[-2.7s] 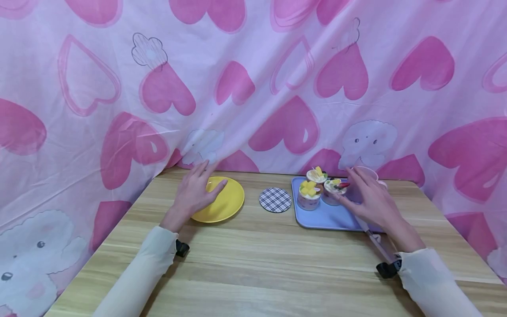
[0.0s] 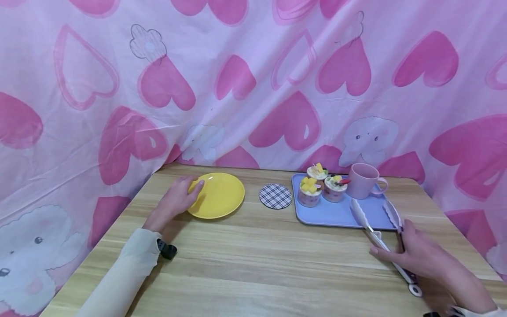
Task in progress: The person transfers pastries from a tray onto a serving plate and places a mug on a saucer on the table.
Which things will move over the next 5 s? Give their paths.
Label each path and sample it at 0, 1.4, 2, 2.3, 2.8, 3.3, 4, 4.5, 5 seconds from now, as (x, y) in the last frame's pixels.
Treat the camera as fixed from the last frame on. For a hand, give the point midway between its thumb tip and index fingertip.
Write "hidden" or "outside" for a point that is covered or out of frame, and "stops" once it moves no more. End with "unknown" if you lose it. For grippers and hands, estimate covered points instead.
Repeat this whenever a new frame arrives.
white-tipped metal tongs: (390, 240) (382, 231) (378, 228) (373, 223) (368, 219) (363, 213) (363, 211) (365, 207) (367, 205)
left hand: (199, 181) (194, 185) (193, 186) (193, 186) (193, 186) (193, 187) (189, 191) stops
right hand: (394, 236) (390, 234) (386, 230) (384, 225) (381, 223) (372, 216) (369, 214) (373, 211) (375, 209)

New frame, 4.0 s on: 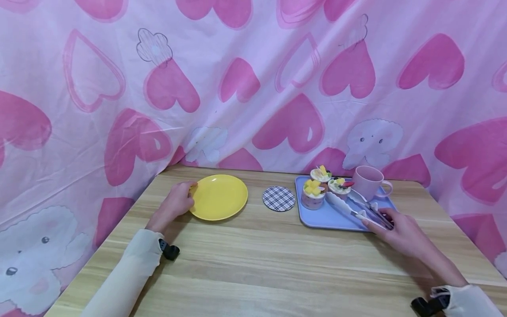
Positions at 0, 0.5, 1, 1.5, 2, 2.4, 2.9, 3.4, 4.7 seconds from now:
white-tipped metal tongs: (368, 214) (369, 210) (371, 207) (373, 203) (367, 199) (355, 192) (340, 187) (326, 189) (296, 198)
cupcake with red and yellow fruit: (340, 189) (342, 186) (343, 183) (346, 177) (339, 170) (327, 165) (312, 162) (298, 164) (268, 178)
right hand: (374, 217) (377, 214) (379, 212) (380, 208) (375, 202) (361, 197) (345, 195) (331, 195) (301, 203)

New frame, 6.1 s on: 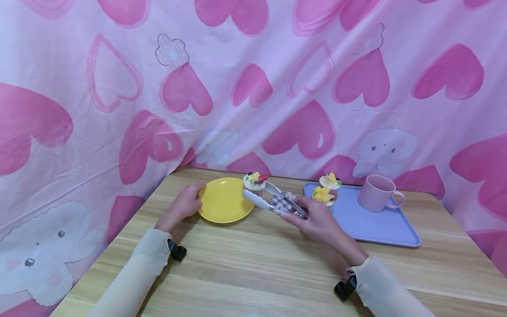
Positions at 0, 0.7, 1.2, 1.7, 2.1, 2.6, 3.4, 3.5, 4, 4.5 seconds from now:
white-tipped metal tongs: (281, 204) (272, 203) (269, 206) (264, 203) (259, 201) (253, 198) (245, 197) (245, 197) (248, 197) (250, 196)
cupcake with red and yellow fruit: (254, 185) (246, 186) (243, 191) (238, 191) (235, 189) (231, 185) (224, 185) stops
right hand: (287, 210) (277, 210) (274, 212) (267, 211) (263, 209) (255, 207) (248, 206) (249, 207) stops

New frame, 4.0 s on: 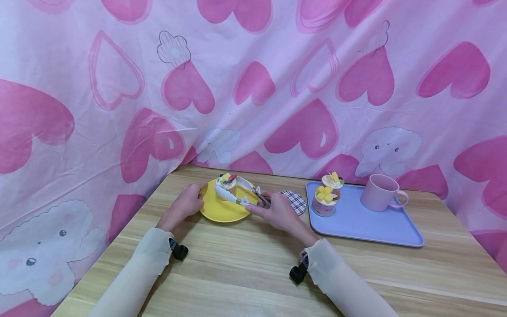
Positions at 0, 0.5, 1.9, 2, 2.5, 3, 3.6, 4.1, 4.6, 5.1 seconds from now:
white-tipped metal tongs: (250, 196) (253, 196) (270, 200) (272, 200) (288, 203) (299, 205) (314, 204) (324, 204) (337, 206) (350, 205)
right hand: (253, 209) (255, 207) (272, 211) (274, 211) (291, 210) (303, 212) (318, 211) (329, 213) (340, 213) (354, 214)

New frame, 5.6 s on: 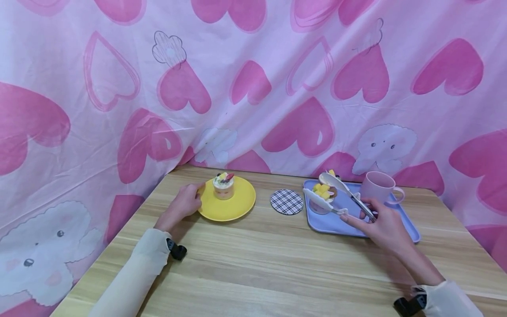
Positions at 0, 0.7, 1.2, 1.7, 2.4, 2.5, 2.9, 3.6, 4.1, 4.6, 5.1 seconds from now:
white-tipped metal tongs: (349, 204) (348, 208) (348, 210) (348, 212) (346, 214) (346, 214) (346, 213) (346, 212) (345, 211) (342, 211) (339, 211)
right hand: (354, 212) (354, 214) (353, 218) (353, 218) (351, 221) (351, 220) (351, 220) (351, 218) (350, 217) (347, 216) (344, 216)

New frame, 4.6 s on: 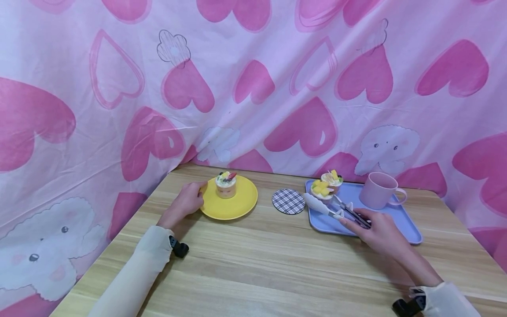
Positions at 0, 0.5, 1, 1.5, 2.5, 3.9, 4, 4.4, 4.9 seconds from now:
white-tipped metal tongs: (344, 211) (341, 211) (336, 212) (330, 212) (307, 212) (278, 210) (276, 210) (271, 208) (266, 207)
cupcake with yellow fruit chunks: (322, 194) (318, 194) (313, 194) (307, 195) (284, 195) (256, 196) (254, 196) (249, 194) (245, 193)
right hand: (349, 216) (346, 216) (341, 217) (335, 217) (310, 216) (282, 215) (280, 215) (273, 215) (267, 214)

